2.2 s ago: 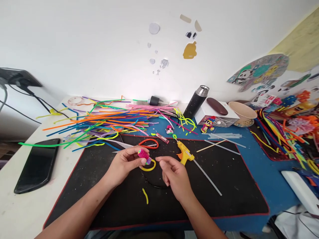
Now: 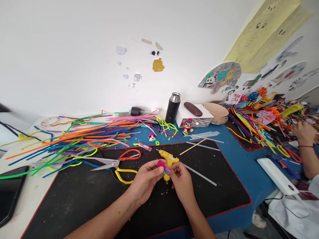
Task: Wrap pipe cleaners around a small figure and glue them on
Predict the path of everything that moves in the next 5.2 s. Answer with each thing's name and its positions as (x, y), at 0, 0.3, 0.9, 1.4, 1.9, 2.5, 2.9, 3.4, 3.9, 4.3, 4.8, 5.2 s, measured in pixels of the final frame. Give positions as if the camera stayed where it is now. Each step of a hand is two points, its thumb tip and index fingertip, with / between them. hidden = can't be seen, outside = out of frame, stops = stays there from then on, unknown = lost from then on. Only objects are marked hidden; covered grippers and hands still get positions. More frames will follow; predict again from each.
small magenta pipe cleaner figure: (163, 166) (165, 171) (156, 175) (150, 183) (144, 181) (118, 166) (112, 163) (114, 165) (110, 167) (109, 166) (111, 166) (113, 164)
yellow hot glue gun: (169, 160) (169, 159) (160, 155) (154, 156) (148, 156) (155, 158) (153, 161) (148, 163) (145, 168) (145, 169) stops
left hand: (165, 167)/(165, 162) (167, 172)/(167, 164) (159, 178)/(157, 167) (152, 188)/(152, 176) (145, 186)/(147, 174) (120, 170)/(120, 158) (115, 164)/(115, 159) (120, 167)/(117, 161) (117, 169)/(112, 161) stops
right hand: (167, 165)/(172, 171) (170, 165)/(176, 173) (163, 162)/(170, 171) (150, 167)/(152, 163) (148, 166)/(149, 166) (150, 168)/(147, 163) (153, 164)/(148, 171) (146, 167)/(143, 174) (144, 173)/(143, 181) (142, 176)/(149, 191) (140, 177)/(153, 198) (140, 178)/(152, 199)

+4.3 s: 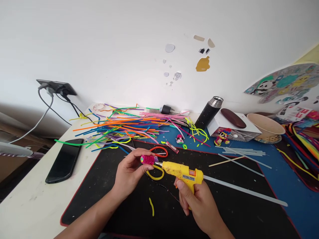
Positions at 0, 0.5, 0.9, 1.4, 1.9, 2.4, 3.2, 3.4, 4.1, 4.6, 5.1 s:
small magenta pipe cleaner figure: (149, 160) (149, 160) (150, 159) (152, 159) (152, 159) (151, 159) (150, 159) (150, 159) (150, 153) (153, 158) (157, 163)
yellow hot glue gun: (183, 174) (183, 175) (183, 175) (183, 174) (183, 174) (184, 173) (184, 173) (183, 174) (202, 170) stops
left hand: (155, 165)/(151, 156) (155, 165)/(151, 156) (155, 163)/(151, 155) (156, 163)/(152, 154) (156, 163)/(152, 154) (156, 163)/(151, 155) (155, 163)/(151, 156) (155, 164)/(151, 156) (155, 154)/(151, 149) (157, 160)/(154, 154) (160, 168)/(157, 160)
right hand: (177, 179)/(179, 196) (175, 180)/(184, 206) (176, 181)/(184, 207) (176, 180)/(180, 197) (176, 179)/(180, 196) (176, 179)/(180, 196) (176, 179)/(180, 196) (176, 180)/(180, 196) (202, 167)/(192, 167) (199, 176)/(201, 192) (180, 175)/(179, 179)

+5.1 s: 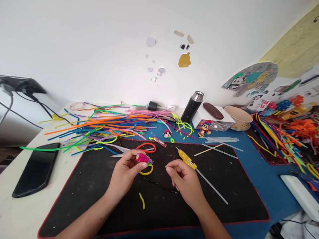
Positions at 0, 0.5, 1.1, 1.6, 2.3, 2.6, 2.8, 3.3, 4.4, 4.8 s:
small magenta pipe cleaner figure: (144, 159) (148, 168) (148, 169) (149, 168) (147, 168) (147, 168) (146, 169) (147, 173) (146, 181) (145, 174)
left hand: (147, 162)/(144, 156) (153, 173)/(150, 167) (154, 174)/(151, 167) (151, 168)/(152, 165) (149, 166)/(148, 166) (147, 167)/(147, 168) (148, 168)/(148, 168) (149, 171)/(149, 173) (145, 174)/(150, 175) (144, 166)/(150, 167)
right hand: (167, 166)/(167, 170) (157, 169)/(157, 170) (157, 172)/(156, 175) (157, 172)/(155, 174) (157, 176)/(155, 178) (156, 176)/(154, 178) (155, 175)/(154, 177) (154, 178)/(154, 180) (149, 183)/(145, 184) (147, 176)/(143, 184)

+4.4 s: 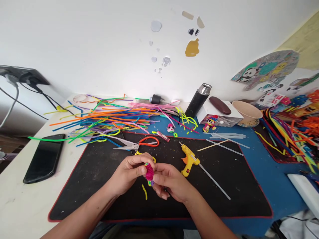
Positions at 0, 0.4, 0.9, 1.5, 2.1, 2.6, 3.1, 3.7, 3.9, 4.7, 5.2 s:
small magenta pipe cleaner figure: (149, 174) (148, 167) (153, 157) (153, 155) (150, 159) (150, 161) (149, 160) (149, 160) (149, 159) (147, 160) (133, 144)
left hand: (148, 167)/(153, 169) (147, 159)/(153, 161) (143, 149)/(154, 147) (152, 156)/(155, 150) (153, 153)/(155, 151) (151, 154)/(153, 152) (152, 153)/(153, 152) (151, 152)/(151, 151) (151, 152)/(150, 151) (151, 152)/(149, 152) (132, 134)/(130, 136)
right hand: (152, 177)/(148, 177) (151, 169)/(147, 177) (153, 160)/(149, 166) (152, 159)/(149, 164) (149, 162)/(147, 167) (149, 164)/(149, 168) (150, 163)/(148, 166) (151, 162)/(146, 165) (152, 162)/(147, 163) (151, 162)/(146, 165) (160, 156)/(153, 159)

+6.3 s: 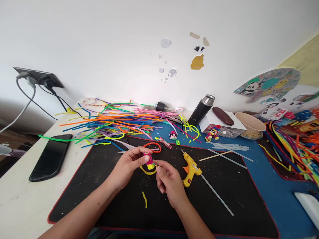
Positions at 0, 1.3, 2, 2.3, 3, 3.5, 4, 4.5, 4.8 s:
small magenta pipe cleaner figure: (149, 161) (143, 148) (142, 147) (139, 150) (139, 163) (137, 158) (146, 164) (150, 164) (149, 165)
magenta pipe cleaner: hidden hidden (179, 128) (167, 142) (161, 160) (164, 170) (159, 177) (157, 172) (157, 173)
left hand: (150, 156)/(151, 153) (141, 141)/(143, 143) (141, 140)/(144, 142) (140, 141)/(146, 139) (142, 152)/(148, 152) (135, 150)/(142, 147) (143, 156)/(148, 153) (148, 170)/(154, 153) (147, 172)/(154, 153)
right hand: (157, 165)/(151, 164) (178, 127)/(179, 124) (175, 125)/(177, 132) (164, 141)/(169, 150) (153, 161)/(150, 158) (154, 162)/(153, 167) (150, 169)/(146, 174) (147, 172)/(148, 173) (147, 172)/(146, 172)

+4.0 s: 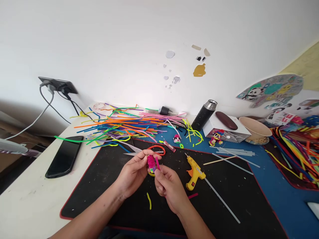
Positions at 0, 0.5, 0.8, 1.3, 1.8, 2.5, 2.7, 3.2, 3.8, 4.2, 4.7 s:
small magenta pipe cleaner figure: (152, 164) (155, 165) (154, 165) (153, 165) (154, 163) (147, 159) (142, 153) (144, 156) (151, 158) (166, 173) (185, 180)
magenta pipe cleaner: (163, 178) (162, 174) (161, 175) (161, 174) (161, 174) (159, 173) (176, 201) (173, 195) stops
left hand: (149, 157)/(153, 154) (153, 170)/(159, 154) (153, 171)/(159, 154) (153, 170)/(158, 155) (153, 168)/(158, 156) (149, 160)/(153, 151) (143, 154)/(146, 145) (145, 156)/(146, 147) (152, 158)/(155, 151) (169, 173)/(170, 165) (190, 181)/(188, 174)
right hand: (155, 169)/(151, 174) (153, 172)/(153, 173) (152, 172)/(151, 173) (151, 172)/(150, 173) (151, 170)/(151, 173) (151, 169)/(150, 172) (158, 161)/(154, 167) (166, 156)/(163, 154) (187, 177)/(194, 182) (192, 176)/(196, 180) (193, 177)/(196, 181)

